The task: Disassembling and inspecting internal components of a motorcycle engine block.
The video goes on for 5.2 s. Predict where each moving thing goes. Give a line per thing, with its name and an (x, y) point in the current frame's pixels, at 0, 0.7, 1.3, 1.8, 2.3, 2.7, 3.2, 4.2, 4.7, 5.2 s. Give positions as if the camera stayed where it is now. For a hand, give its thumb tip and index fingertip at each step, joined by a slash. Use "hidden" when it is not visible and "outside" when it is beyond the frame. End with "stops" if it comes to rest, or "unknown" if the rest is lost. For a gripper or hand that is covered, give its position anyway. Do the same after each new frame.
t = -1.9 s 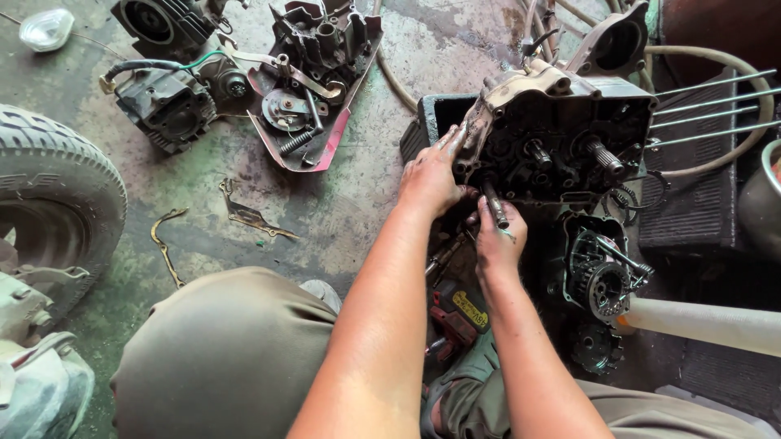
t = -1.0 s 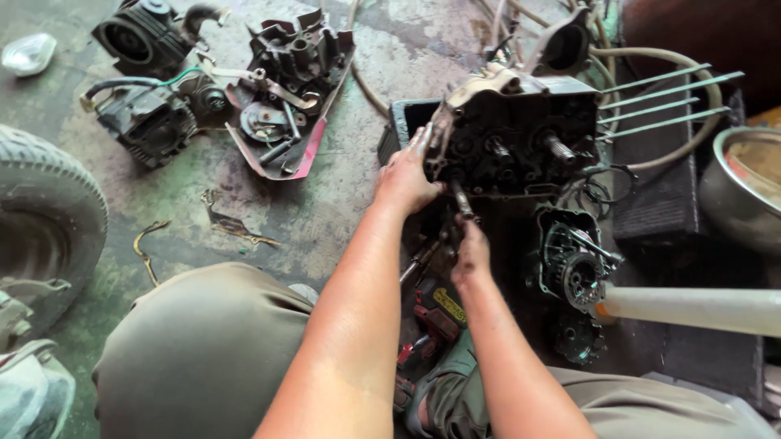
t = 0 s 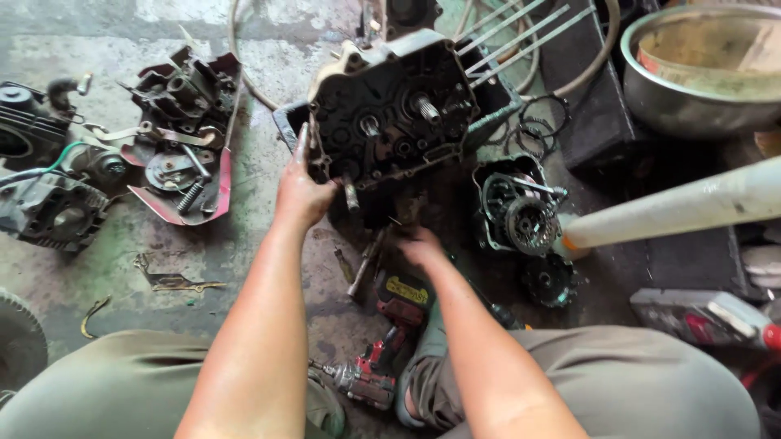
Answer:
green and yellow screwdriver: hidden (431, 235) (417, 220) (409, 219) (400, 220) (389, 218) (360, 218) (395, 180) (364, 174) (368, 171)
left hand: (345, 180)/(303, 121) (349, 187)/(305, 123) (355, 201)/(306, 129) (353, 197)/(306, 131) (348, 194)/(306, 131) (347, 192)/(305, 130) (342, 186)/(303, 127) (347, 192)/(301, 128) (348, 193)/(302, 127) (323, 162)/(316, 129)
right hand: (399, 241)/(400, 231) (442, 241)/(445, 231) (433, 237)/(433, 233) (418, 238)/(418, 233) (408, 235)/(404, 234) (395, 234)/(393, 236) (361, 235)/(351, 233) (415, 195)/(406, 175) (395, 178)/(374, 174) (409, 175)/(380, 171)

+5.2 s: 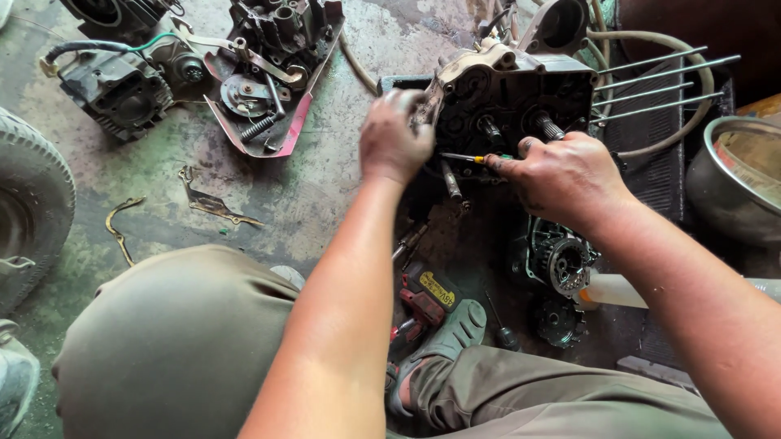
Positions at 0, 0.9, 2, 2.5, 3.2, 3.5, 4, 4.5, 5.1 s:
green and yellow screwdriver: (482, 160) (458, 158) (457, 159) hidden hidden hidden (433, 219) (414, 220) (406, 214)
left hand: (425, 135)/(430, 101) (519, 192)/(511, 138) (537, 192)/(501, 145) (529, 191)/(521, 148) (507, 216)/(504, 172) (484, 225)/(501, 189) (436, 193)/(425, 183) (427, 186)/(423, 178) (428, 183)/(422, 171)
right hand: (522, 176)/(493, 163) (532, 191)/(520, 176) (526, 188)/(528, 181) (539, 185)/(530, 176) (508, 213)/(504, 199) (488, 218)/(491, 202) (443, 232)/(433, 225) (421, 218)/(409, 213) (415, 209)/(396, 196)

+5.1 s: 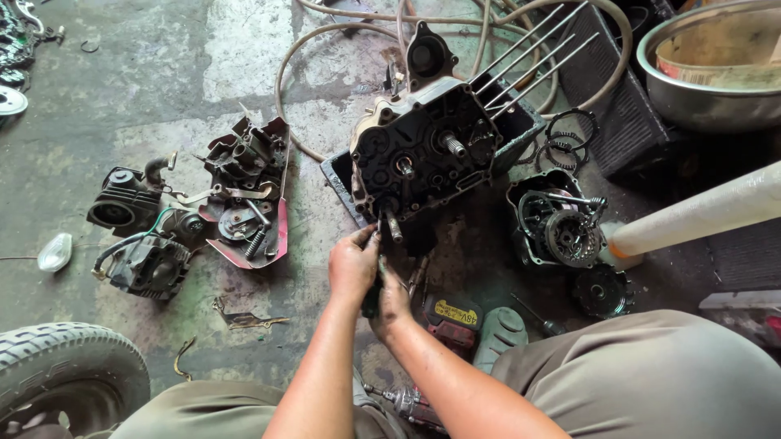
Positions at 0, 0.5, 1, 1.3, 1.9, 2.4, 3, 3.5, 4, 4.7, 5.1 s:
green and yellow screwdriver: (377, 266) (347, 259) (349, 260) (345, 255) (372, 221) (349, 239) (347, 231) (346, 229) (344, 225) (357, 223) (356, 219)
left hand: (377, 236)/(373, 226) (300, 263)/(321, 262) (319, 259)/(322, 261) (315, 247)/(316, 254) (375, 229)/(360, 218) (351, 247)/(337, 239) (350, 239)/(336, 233) (354, 234)/(339, 227) (352, 230)/(337, 225) (359, 233)/(342, 225) (354, 225)/(342, 229)
right hand: (385, 258)/(368, 253) (354, 245)/(350, 249) (355, 247)/(351, 251) (355, 246)/(351, 248) (505, 133)/(505, 133) (504, 130)/(485, 134) (506, 129)/(487, 135) (505, 129)/(484, 136) (503, 131)/(486, 139) stops

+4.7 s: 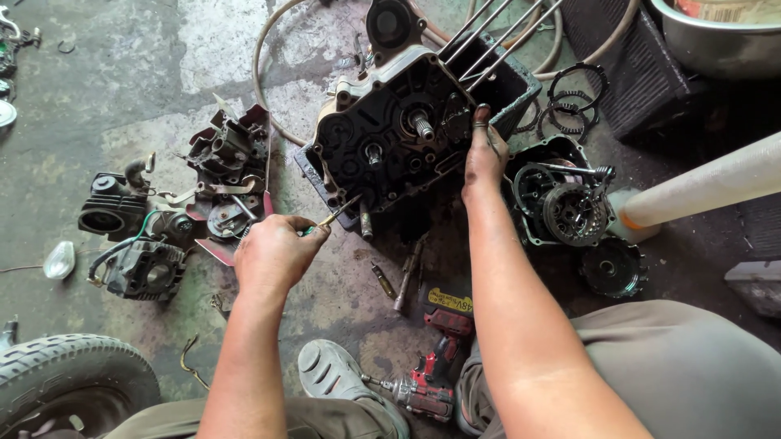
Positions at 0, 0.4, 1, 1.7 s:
green and yellow screwdriver: (326, 222) (325, 217) (334, 240) (341, 257)
left hand: (327, 233)/(311, 224) (322, 225)/(312, 228) (329, 195)/(322, 187) (356, 258)/(354, 264)
right hand: (485, 108)/(474, 119) (483, 108)/(475, 118) (488, 106)/(480, 114) (434, 187)/(434, 189)

